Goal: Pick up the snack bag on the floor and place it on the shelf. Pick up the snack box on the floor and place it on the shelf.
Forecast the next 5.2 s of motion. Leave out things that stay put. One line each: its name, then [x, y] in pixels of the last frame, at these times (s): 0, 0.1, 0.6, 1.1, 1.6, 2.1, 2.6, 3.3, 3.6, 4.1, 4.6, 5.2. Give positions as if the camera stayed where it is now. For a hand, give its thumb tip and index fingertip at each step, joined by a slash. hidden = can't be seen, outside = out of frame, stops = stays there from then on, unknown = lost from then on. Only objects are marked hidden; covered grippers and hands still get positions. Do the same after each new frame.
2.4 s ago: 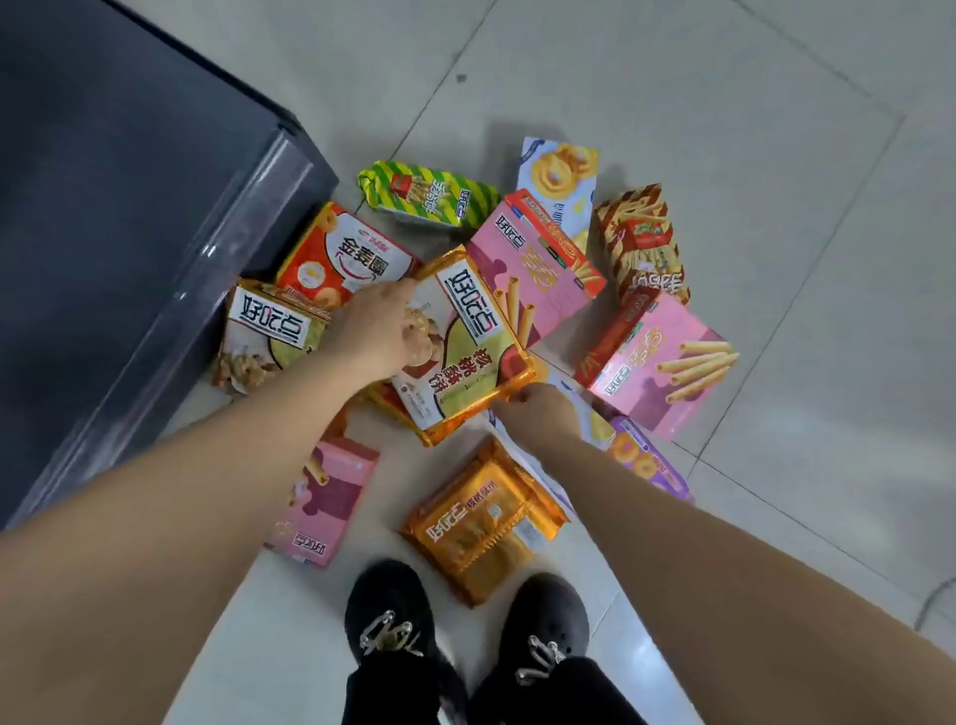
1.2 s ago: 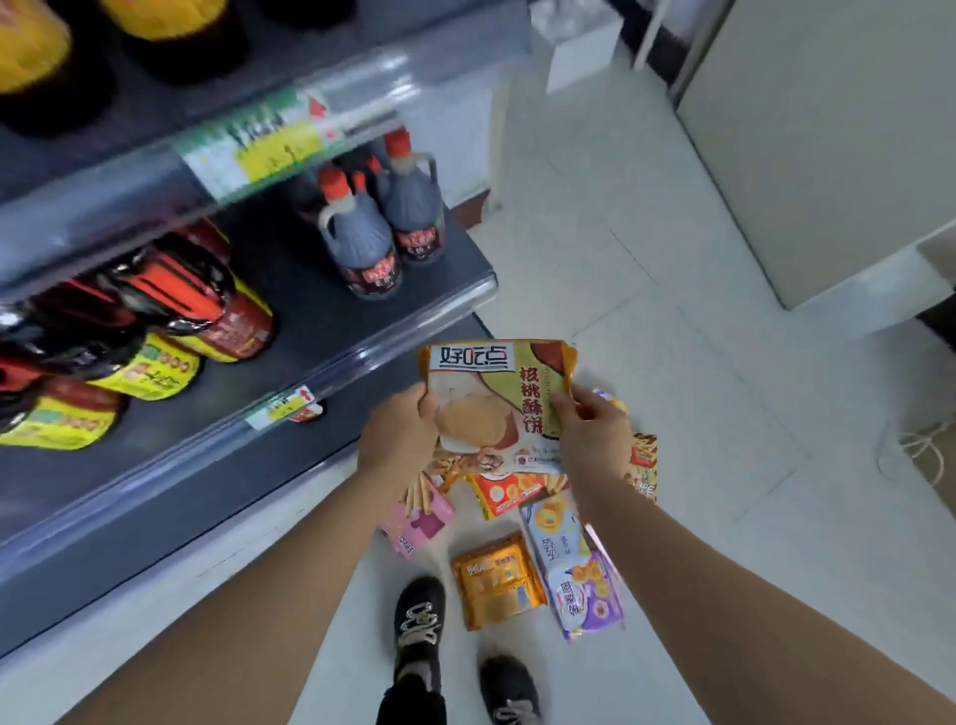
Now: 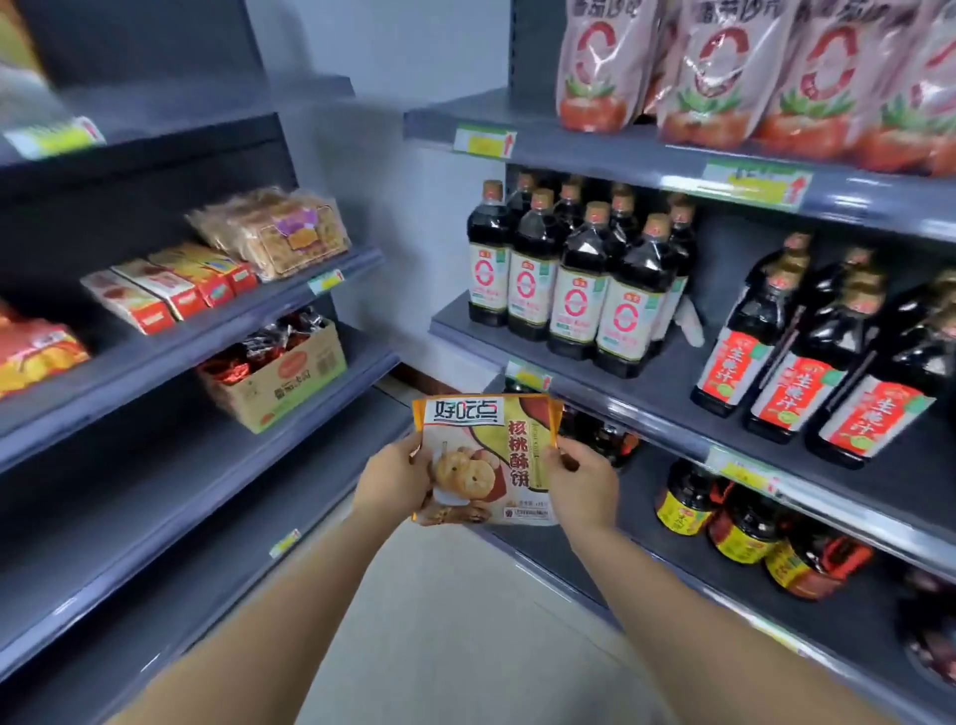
orange walnut cookie bag: [487, 460] [446, 434] [304, 280] [186, 146] [39, 46] [0, 43] outside outside outside outside hidden hidden
left hand: [422, 447]/[439, 444] [380, 424]/[395, 428] [226, 270]/[235, 264] [96, 133]/[88, 116] outside outside outside outside outside [176, 111]/[181, 98] [333, 232]/[347, 212] [516, 394]/[540, 374]
right hand: [551, 447]/[538, 449] [508, 416]/[499, 414] [356, 257]/[356, 257] [237, 125]/[232, 121] [99, 25]/[94, 22] [67, 34]/[56, 22] [25, 31]/[25, 19] [53, 33]/[57, 11] [119, 56]/[126, 40] [258, 116]/[272, 91] [425, 262]/[451, 233] [621, 532]/[672, 509]

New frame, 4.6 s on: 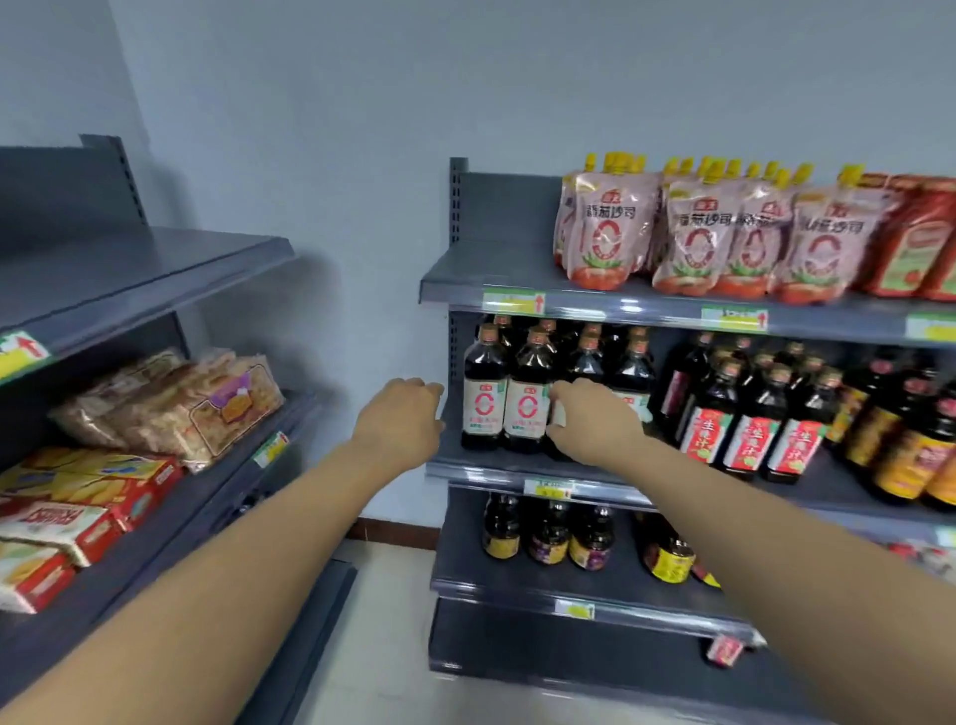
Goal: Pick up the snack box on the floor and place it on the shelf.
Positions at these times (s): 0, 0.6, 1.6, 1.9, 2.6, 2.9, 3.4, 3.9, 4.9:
left hand: [441, 414]/[435, 388] [693, 523]/[689, 497] outside outside outside outside outside outside outside
right hand: [548, 423]/[549, 390] [853, 610]/[859, 575] outside outside outside outside outside outside outside

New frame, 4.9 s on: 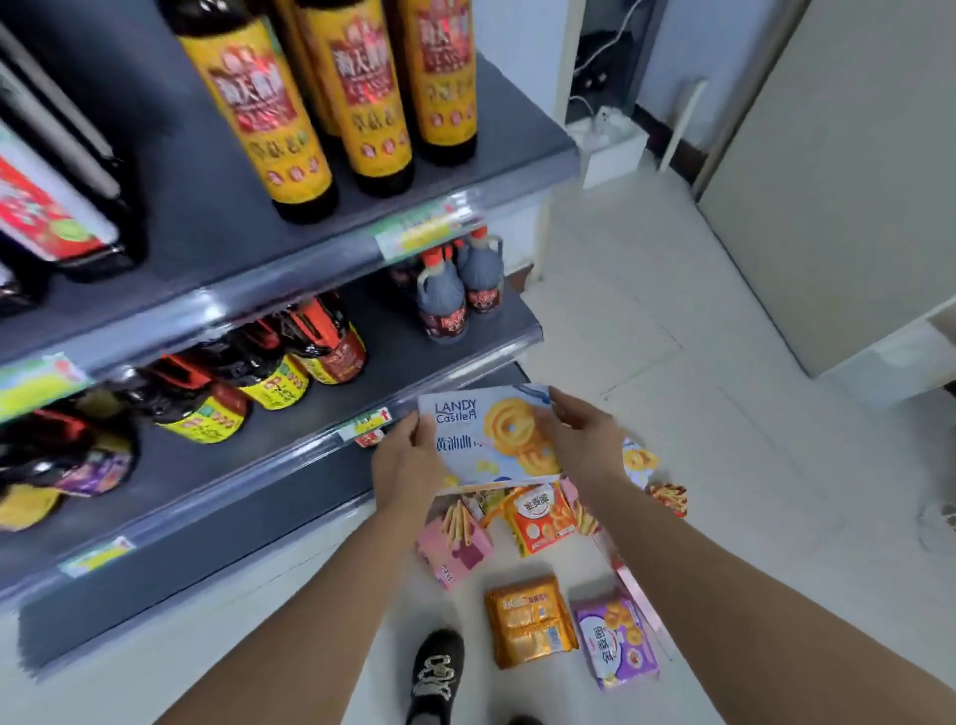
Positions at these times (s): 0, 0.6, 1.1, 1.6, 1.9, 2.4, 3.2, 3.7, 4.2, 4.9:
pale blue Landy Castle cookie box: [488, 438] outside hidden hidden hidden hidden hidden hidden hidden hidden
left hand: [424, 415]/[437, 438] outside unknown
right hand: [540, 409]/[549, 388] outside unknown

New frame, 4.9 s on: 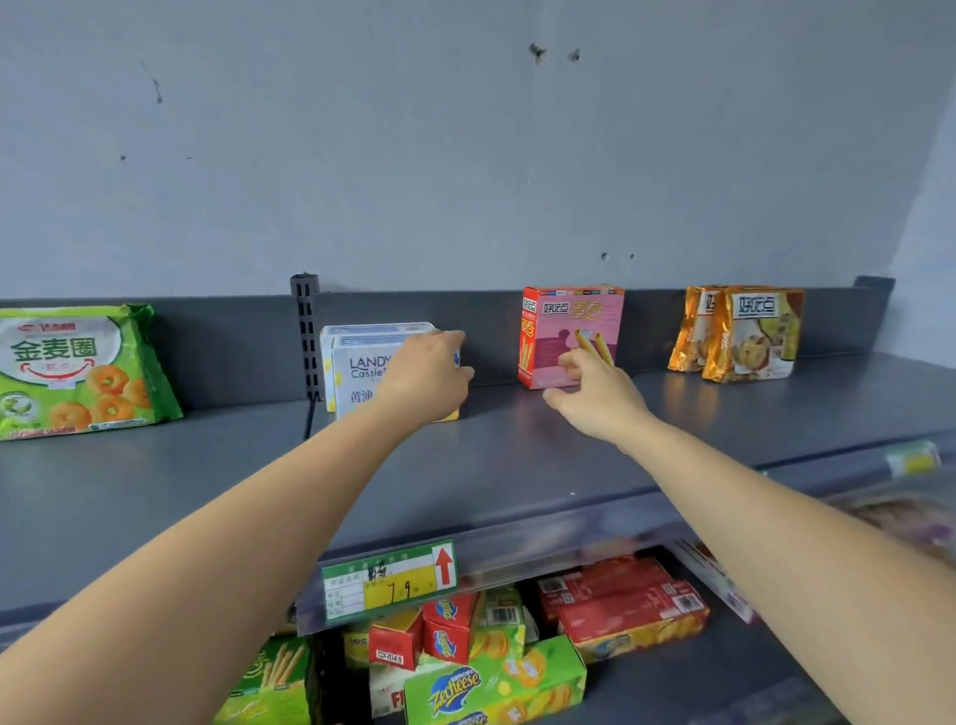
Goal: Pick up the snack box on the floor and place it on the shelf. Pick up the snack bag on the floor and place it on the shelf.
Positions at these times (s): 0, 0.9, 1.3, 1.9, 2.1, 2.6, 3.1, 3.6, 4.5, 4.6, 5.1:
left hand: [459, 364]/[452, 348] outside unknown
right hand: [544, 386]/[556, 357] outside unknown

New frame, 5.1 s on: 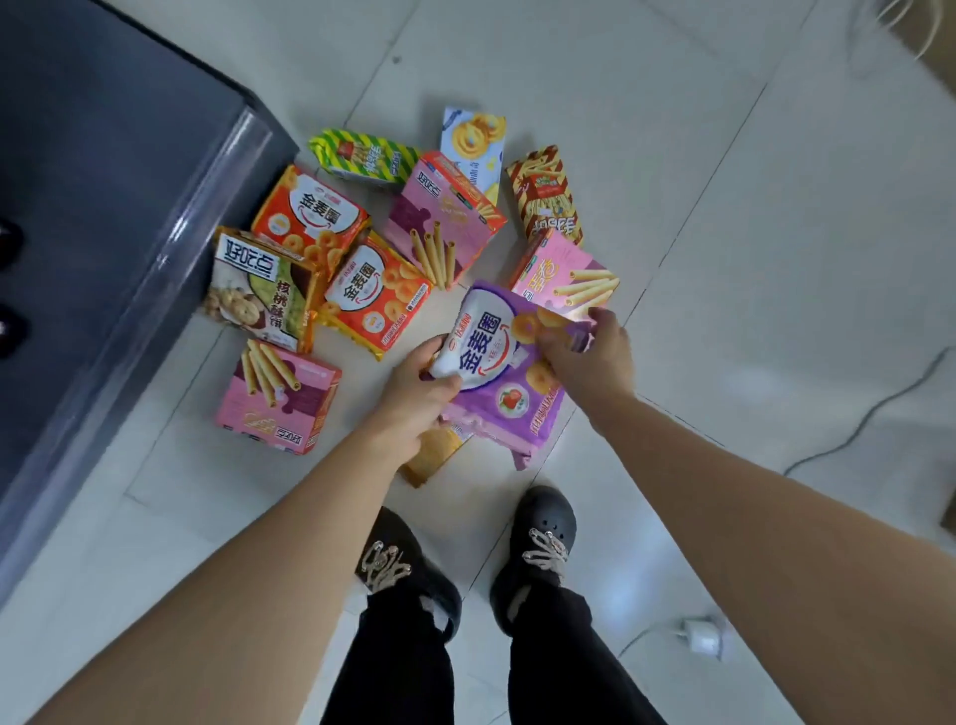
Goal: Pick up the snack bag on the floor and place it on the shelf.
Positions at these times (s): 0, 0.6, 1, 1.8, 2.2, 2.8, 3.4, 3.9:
purple ring biscuit bag: [505, 366] [240, 272] hidden hidden hidden hidden hidden hidden
left hand: [463, 378]/[458, 340] outside/[17, 266] unknown
right hand: [540, 326]/[580, 311] [216, 93]/outside unknown

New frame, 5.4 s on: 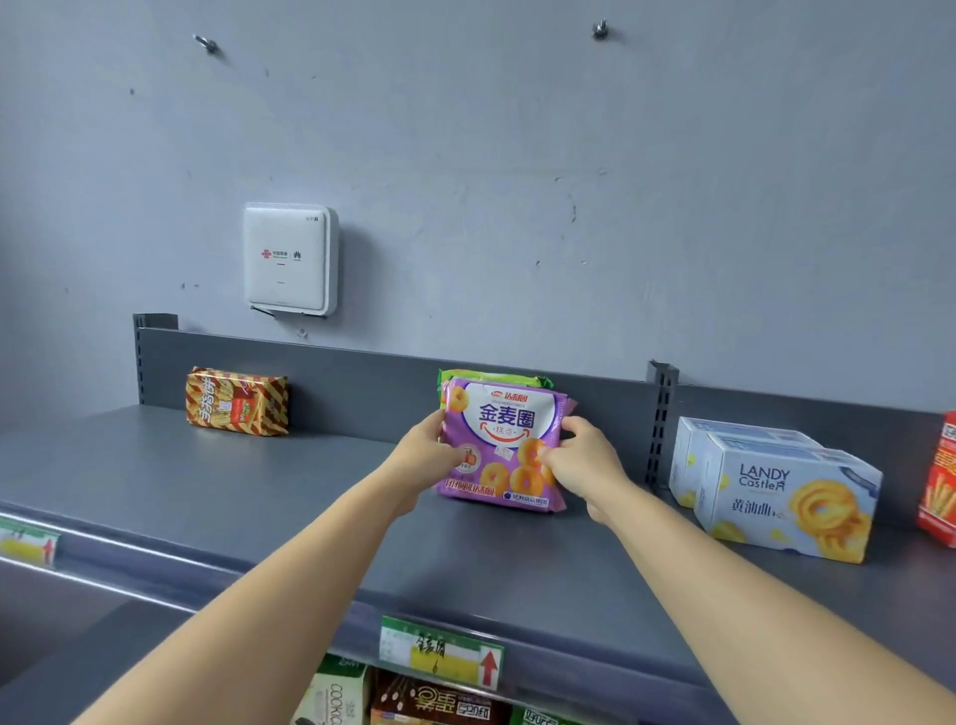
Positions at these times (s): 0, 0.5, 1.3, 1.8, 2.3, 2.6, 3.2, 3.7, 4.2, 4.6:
purple ring biscuit bag: [503, 444] [492, 436] [479, 437] [483, 443] hidden hidden hidden hidden hidden hidden
left hand: [467, 457]/[469, 424] [469, 446]/[452, 419] [504, 431]/[502, 397] [773, 524]/[767, 480] unknown
right hand: [538, 446]/[543, 430] [531, 443]/[545, 420] [593, 464]/[609, 427] outside unknown

